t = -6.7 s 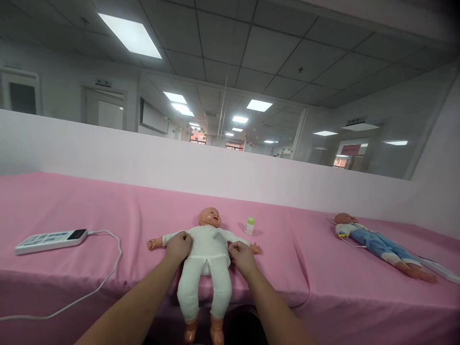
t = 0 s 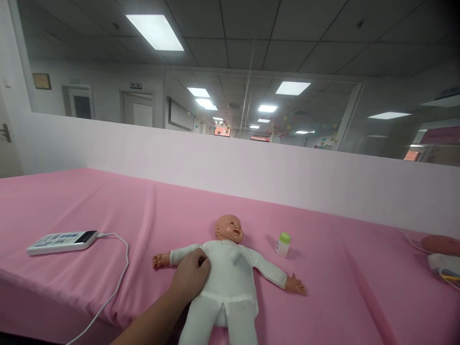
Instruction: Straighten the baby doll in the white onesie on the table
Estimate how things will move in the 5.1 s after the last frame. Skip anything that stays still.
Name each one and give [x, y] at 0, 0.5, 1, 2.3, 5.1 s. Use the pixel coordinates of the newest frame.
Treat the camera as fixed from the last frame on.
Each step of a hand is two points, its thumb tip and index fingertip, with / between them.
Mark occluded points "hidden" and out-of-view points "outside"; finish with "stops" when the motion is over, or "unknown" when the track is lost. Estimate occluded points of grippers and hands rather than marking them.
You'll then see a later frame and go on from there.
left hand: [204, 261]/[206, 265] [205, 258]/[208, 260] [235, 249]/[226, 249] [226, 265]/[221, 251] [223, 259]/[220, 254]

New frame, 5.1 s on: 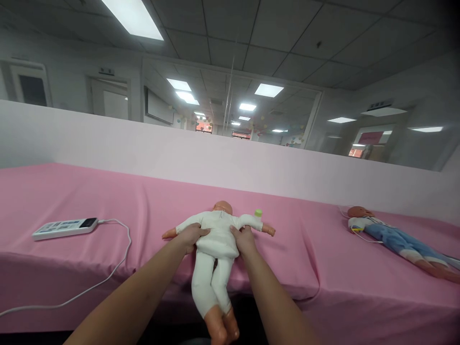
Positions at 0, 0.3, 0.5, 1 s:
right hand: [232, 226]/[236, 221] [232, 226]/[232, 226] [236, 232]/[239, 229] [228, 292]/[236, 244]

